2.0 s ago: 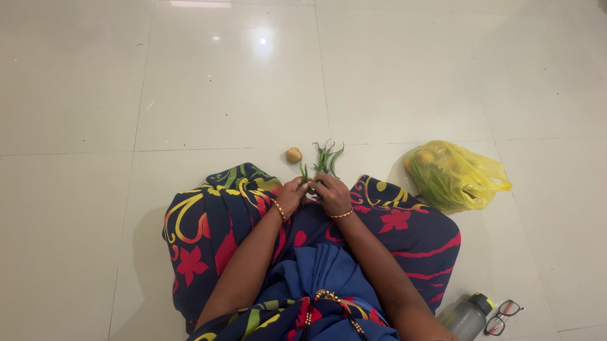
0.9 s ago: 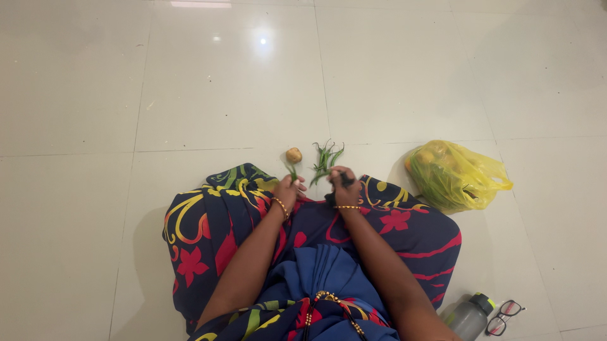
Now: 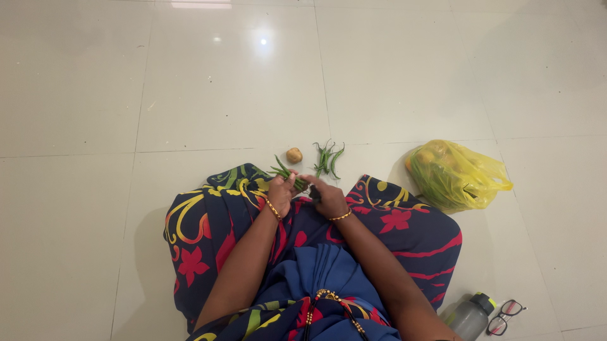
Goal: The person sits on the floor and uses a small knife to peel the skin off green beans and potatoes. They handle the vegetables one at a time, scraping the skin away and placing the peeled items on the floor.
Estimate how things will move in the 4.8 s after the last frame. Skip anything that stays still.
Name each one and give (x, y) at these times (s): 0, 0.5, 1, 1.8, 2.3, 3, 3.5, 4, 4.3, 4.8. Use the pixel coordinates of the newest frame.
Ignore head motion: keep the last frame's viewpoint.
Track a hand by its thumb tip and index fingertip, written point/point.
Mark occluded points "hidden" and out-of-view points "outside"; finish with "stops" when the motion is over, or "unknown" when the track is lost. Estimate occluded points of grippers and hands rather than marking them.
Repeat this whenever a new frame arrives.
dark cloth: (315, 193) (330, 177) (315, 186) (322, 183) (327, 178) (320, 178) (327, 176) (332, 175) (341, 174) (342, 167)
handful of green chilies: (286, 173) (295, 176) (306, 178) (311, 187) (314, 192) (314, 189) (315, 187) (317, 186) (321, 186) (320, 179)
left hand: (293, 174)/(296, 172) (302, 181)/(305, 180) (305, 188)/(307, 176) (309, 192)/(310, 186) (313, 193)/(310, 191) (309, 193)/(309, 186) (315, 193)/(311, 191) (315, 194)/(310, 194) (316, 195)/(311, 195) (312, 190)/(311, 194)
right hand: (315, 196)/(305, 176) (337, 171)/(337, 166) (315, 182)/(315, 171) (315, 182)/(327, 171) (320, 181)/(327, 168) (315, 182)/(319, 172) (324, 177)/(332, 166) (332, 173)/(339, 165) (341, 170)/(348, 165) (338, 175)/(351, 165)

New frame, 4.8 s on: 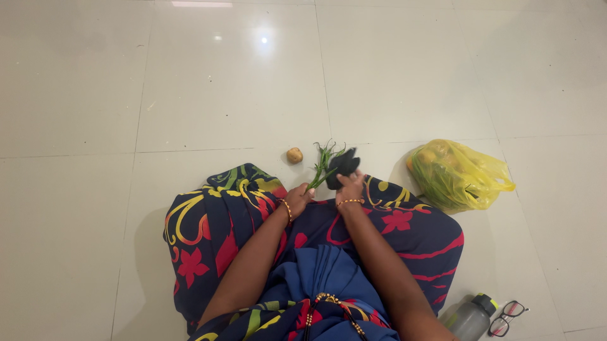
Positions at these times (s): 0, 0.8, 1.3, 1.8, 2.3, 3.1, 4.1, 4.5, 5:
dark cloth: (342, 167) (318, 180) (323, 179) stops
handful of green chilies: (321, 178) hidden hidden hidden hidden (315, 190) hidden hidden hidden
right hand: (338, 175)/(352, 165) (315, 184)/(324, 175) (321, 181)/(332, 166) (318, 179)/(325, 165) (317, 180)/(324, 169) (322, 175)/(328, 165) (316, 180)/(320, 169) (312, 184)/(314, 174) (319, 180)/(320, 172)

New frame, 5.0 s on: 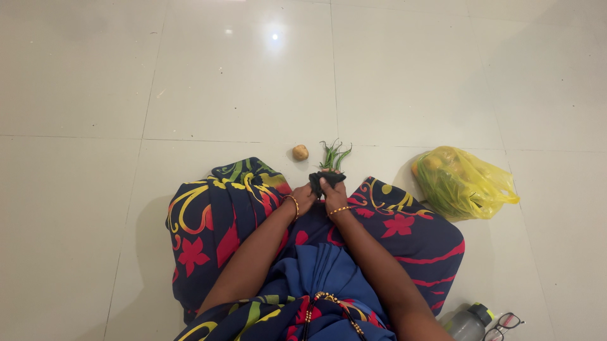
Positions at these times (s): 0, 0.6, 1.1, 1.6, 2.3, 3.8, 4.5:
right hand: (322, 179)/(324, 171) (332, 173)/(334, 167) (325, 177)/(326, 170) (316, 183)/(316, 176) (326, 177)/(329, 169) (321, 181)/(322, 173) (332, 175)/(338, 167)

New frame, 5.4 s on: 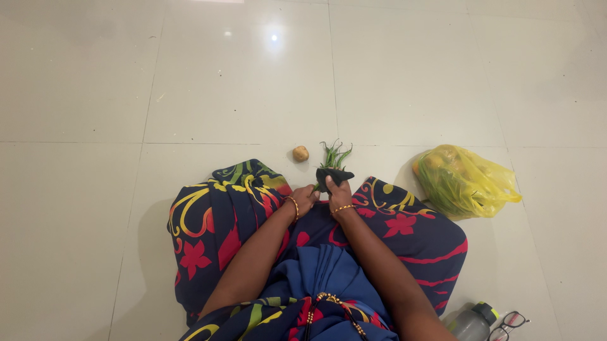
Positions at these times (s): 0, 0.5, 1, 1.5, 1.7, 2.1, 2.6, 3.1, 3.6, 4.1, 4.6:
right hand: (329, 176)/(329, 170) (320, 182)/(320, 174) (318, 184)/(317, 178) (318, 183)/(318, 177) (318, 184)/(315, 180) (320, 183)/(319, 176) (325, 180)/(324, 173) (322, 181)/(321, 174) (322, 181)/(319, 175) (325, 179)/(325, 173) (332, 176)/(333, 170)

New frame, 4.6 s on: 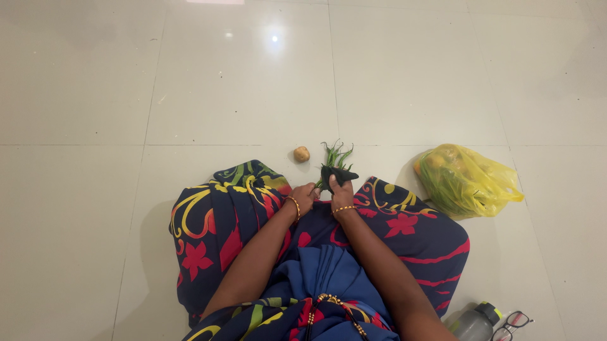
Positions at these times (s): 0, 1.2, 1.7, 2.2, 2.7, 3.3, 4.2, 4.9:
dark cloth: (337, 176) (334, 177) (330, 178) (329, 184) (326, 185) (324, 190) (334, 182) (327, 177)
handful of green chilies: (320, 184) (316, 187) (312, 175) (309, 163) (319, 171) (326, 173) (317, 168) (316, 166)
left hand: (319, 189)/(316, 195) (320, 189)/(317, 197) (312, 186)/(314, 191) (303, 176)/(306, 184) (313, 183)/(312, 189) (317, 188)/(312, 193) (311, 180)/(312, 190) (309, 178)/(311, 189)
right hand: (332, 176)/(333, 169) (329, 176)/(330, 171) (324, 178)/(324, 170) (328, 176)/(328, 175) (320, 177)/(323, 178) (319, 180)/(317, 180) (347, 163)/(335, 165) (318, 184)/(315, 170)

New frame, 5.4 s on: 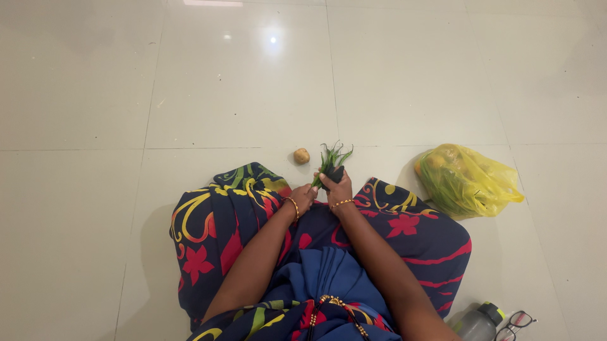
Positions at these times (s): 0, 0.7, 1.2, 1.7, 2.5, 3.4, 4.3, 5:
dark cloth: (334, 175) (324, 182) (329, 174) (328, 174) (324, 178) (352, 175) hidden hidden
handful of green chilies: (322, 173) (318, 170) (319, 172) (320, 173) (320, 171) (320, 173) (335, 168) (352, 161)
left hand: (316, 188)/(313, 198) (313, 184)/(313, 194) (315, 186)/(313, 197) (316, 188)/(314, 198) (315, 187)/(314, 197) (315, 186)/(313, 195) (319, 182)/(309, 177) (266, 170)/(263, 170)
right hand: (322, 176)/(329, 171) (328, 176)/(321, 173) (320, 175)/(332, 164) (317, 176)/(323, 167) (312, 179)/(316, 169) (353, 164)/(355, 164) (332, 171)/(334, 177) (348, 165)/(357, 170)

